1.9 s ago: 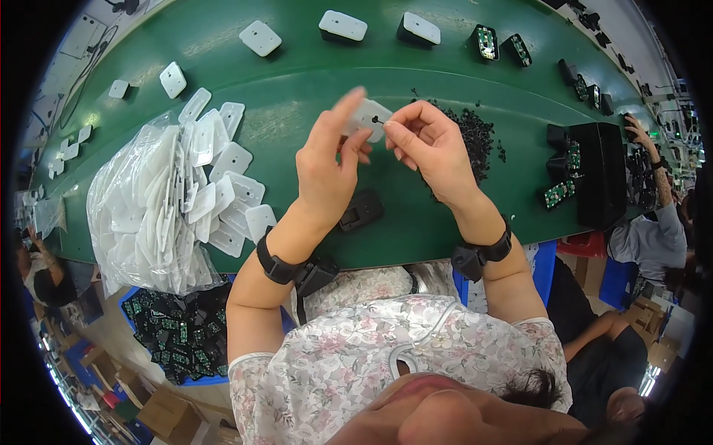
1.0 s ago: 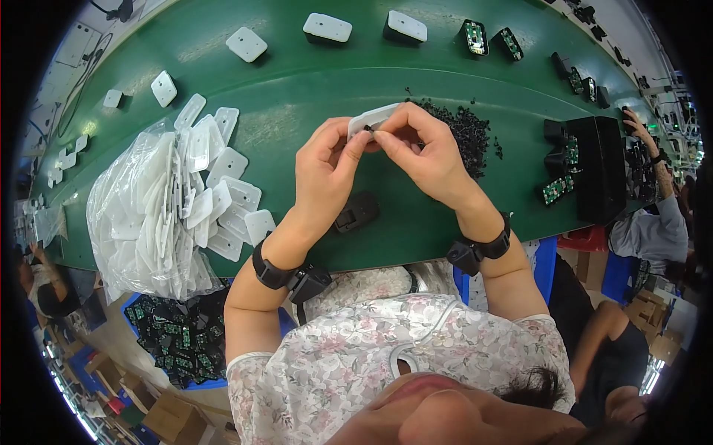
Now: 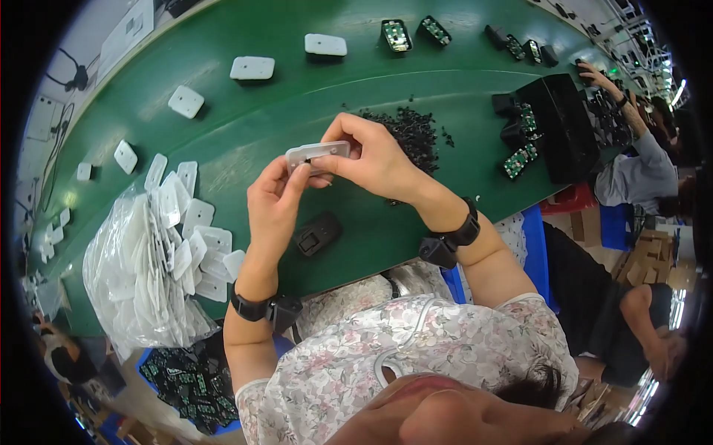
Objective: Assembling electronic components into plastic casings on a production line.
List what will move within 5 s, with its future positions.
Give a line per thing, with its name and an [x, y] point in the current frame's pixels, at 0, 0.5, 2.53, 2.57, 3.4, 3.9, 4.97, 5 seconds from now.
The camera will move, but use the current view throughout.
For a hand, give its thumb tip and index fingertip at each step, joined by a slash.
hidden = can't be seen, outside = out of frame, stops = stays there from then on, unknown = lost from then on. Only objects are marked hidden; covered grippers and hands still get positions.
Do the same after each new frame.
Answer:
white plastic cover: [317, 154] [271, 168] hidden hidden [349, 38] [370, 33] [340, 38] [340, 38]
white plastic cover: hidden hidden hidden hidden hidden [191, 164] [233, 141] [244, 142]
black casing with circuit board: [396, 36] [395, 35] [288, 163] [288, 162] [345, 49] [361, 42] [337, 49] [337, 49]
small black button: [308, 161] [268, 163] hidden hidden hidden hidden hidden hidden
left hand: [304, 165]/[311, 152] [250, 146]/[253, 143] [264, 194]/[269, 157] [267, 193]/[269, 157] [224, 185]/[215, 171] [197, 166]/[181, 160] [208, 147]/[206, 140] [218, 143]/[219, 131]
right hand: [318, 161]/[329, 148] [372, 26]/[398, 15] [302, 167]/[281, 155] [301, 166]/[281, 154] [343, 44]/[337, 26] [362, 24]/[363, 13] [442, 134]/[447, 126] [442, 135]/[446, 127]

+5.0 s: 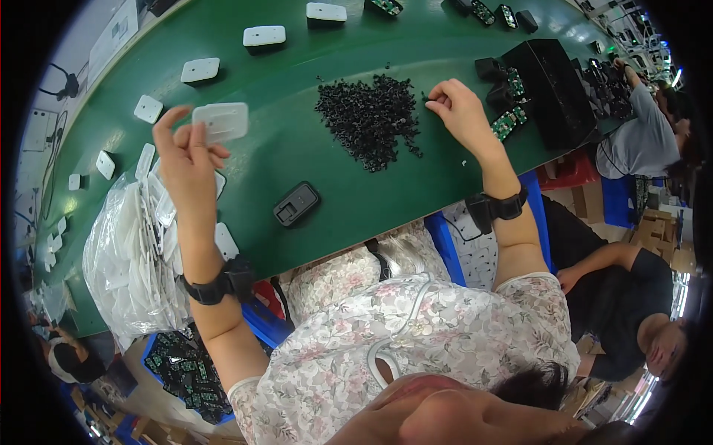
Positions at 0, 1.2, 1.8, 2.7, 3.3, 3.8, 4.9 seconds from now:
white plastic cover: [221, 121] [287, 123] [279, 130] [292, 122] [295, 117] [295, 125] [273, 133]
black casing with circuit board: [384, 6] [384, 6] [384, 6] [384, 6] [384, 6] [384, 6] [402, 30]
small black button: [426, 100] [339, 92] [291, 120] [292, 126] [294, 126] [291, 130] hidden
left hand: [195, 125]/[195, 113] [283, 130]/[282, 115] [290, 133]/[281, 123] [277, 132]/[282, 124] [288, 135]/[289, 131] [284, 132]/[289, 131] [285, 150]/[257, 126]
right hand: [431, 103]/[436, 95] [343, 88]/[338, 74] [296, 120]/[300, 109] [305, 127]/[309, 122] [300, 124]/[305, 122] [301, 129]/[310, 113] [401, 22]/[404, 6]

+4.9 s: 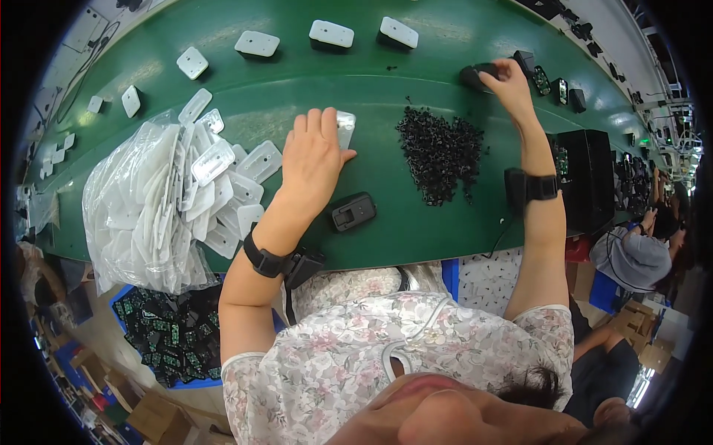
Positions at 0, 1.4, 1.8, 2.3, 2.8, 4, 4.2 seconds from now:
white plastic cover: [341, 129] hidden [360, 96] [447, 41] [452, 38] [423, 32] [423, 32]
white plastic cover: [260, 162] [260, 162] [260, 162] [267, 163] [266, 169] [373, 142] [378, 138]
black casing with circuit board: [478, 77] [345, 136] [347, 92] [442, 50] [443, 44] [415, 39] [415, 39]
left hand: [345, 148]/[329, 117] [318, 160]/[334, 127] [348, 117]/[337, 102] [267, 158]/[266, 136] [268, 160]/[268, 145] [360, 137]/[365, 133] [368, 137]/[371, 125]
right hand: [480, 69]/[487, 56] [366, 141]/[348, 120] [360, 108]/[359, 77] [448, 40]/[446, 31] [440, 29]/[440, 25] [384, 137]/[383, 125] [389, 138]/[392, 132]

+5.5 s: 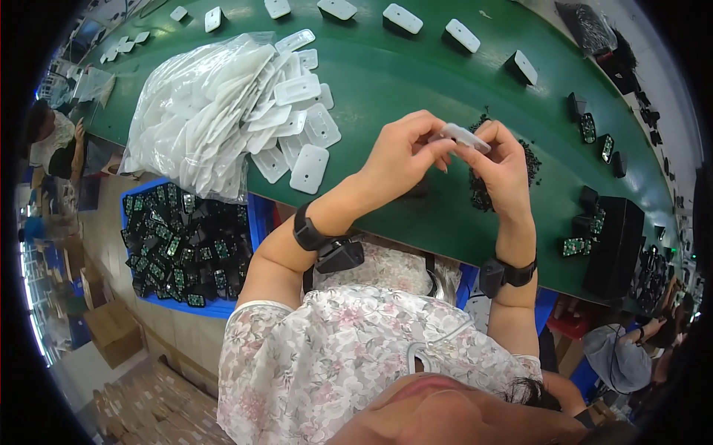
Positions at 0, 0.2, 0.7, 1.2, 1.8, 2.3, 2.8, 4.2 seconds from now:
white plastic cover: [466, 138] [441, 126] [397, 104] [420, 119] [418, 134] hidden hidden [537, 83]
white plastic cover: [309, 168] [309, 168] [309, 168] [309, 168] [309, 168] [309, 168] [309, 168] [318, 151]
black casing with circuit board: [414, 187] [414, 187] [442, 138] [464, 98] [422, 120] [419, 123] [440, 115] [527, 89]
small black button: [436, 119] [431, 120] [397, 97] [421, 116] hidden hidden hidden hidden
left hand: [450, 143]/[449, 141] [412, 109]/[421, 104] [404, 83]/[400, 73] [403, 129]/[413, 102] [379, 125]/[410, 98] [375, 137]/[413, 111] [417, 124]/[422, 100] [343, 187]/[330, 149]
right hand: [462, 146]/[474, 146] [445, 139]/[454, 133] [425, 179]/[399, 167] [471, 116]/[475, 89] [433, 130]/[434, 104] [430, 138]/[427, 111] [442, 111]/[445, 91] [542, 136]/[546, 124]

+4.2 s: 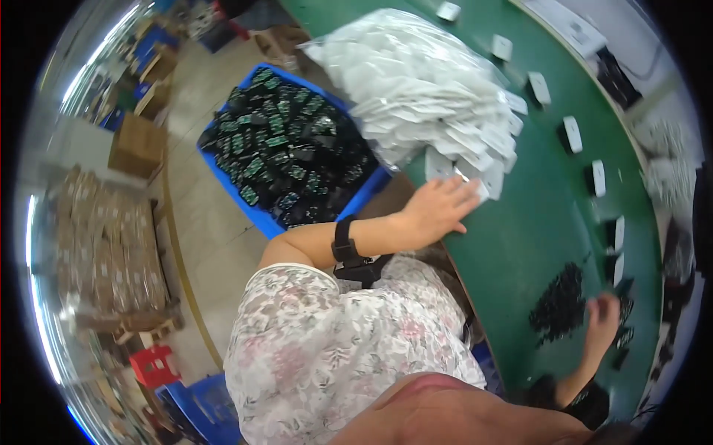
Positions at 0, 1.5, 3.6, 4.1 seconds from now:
white plastic cover: [472, 189] [575, 255] [567, 263] [529, 214]
black casing with circuit board: [633, 286] [633, 286] [633, 286] [625, 271]
small black button: hidden [577, 281] [558, 254] [530, 208]
left hand: [458, 226]/[476, 194] [564, 252]/[574, 252] [559, 255]/[558, 257] [543, 190]/[539, 194]
right hand: [594, 300]/[603, 293] [581, 284]/[583, 285] [560, 262]/[563, 263] [628, 272]/[633, 254]

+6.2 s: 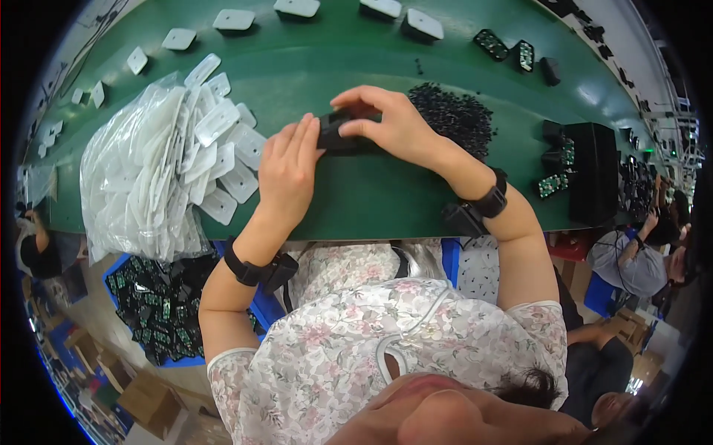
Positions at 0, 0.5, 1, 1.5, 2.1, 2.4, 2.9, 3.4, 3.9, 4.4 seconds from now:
white plastic cover: hidden [441, 2] [476, 11] [439, 7] stops
white plastic cover: hidden hidden hidden hidden [251, 81] [366, 96] [365, 98] [389, 129] [390, 91] [391, 93]
black casing with circuit board: [343, 131] [452, 8] [465, 16] [434, 16] stops
left hand: [321, 156]/[325, 121] [358, 149]/[353, 112] [234, 180]/[229, 162] [214, 126]/[227, 89] [246, 77]/[244, 70] [356, 89]/[364, 77] [366, 103]/[370, 102] [367, 97]/[373, 101] [376, 105]/[379, 93] [378, 110]/[377, 103]
right hand: [356, 128]/[341, 109] [452, 4]/outside [474, 5]/outside [456, 86]/[459, 70] [417, 104]/[425, 105] [430, 99]/[434, 98] [387, 117]/[393, 107] [401, 109]/[407, 107] [417, 106]/[421, 105] [400, 104]/[405, 105]

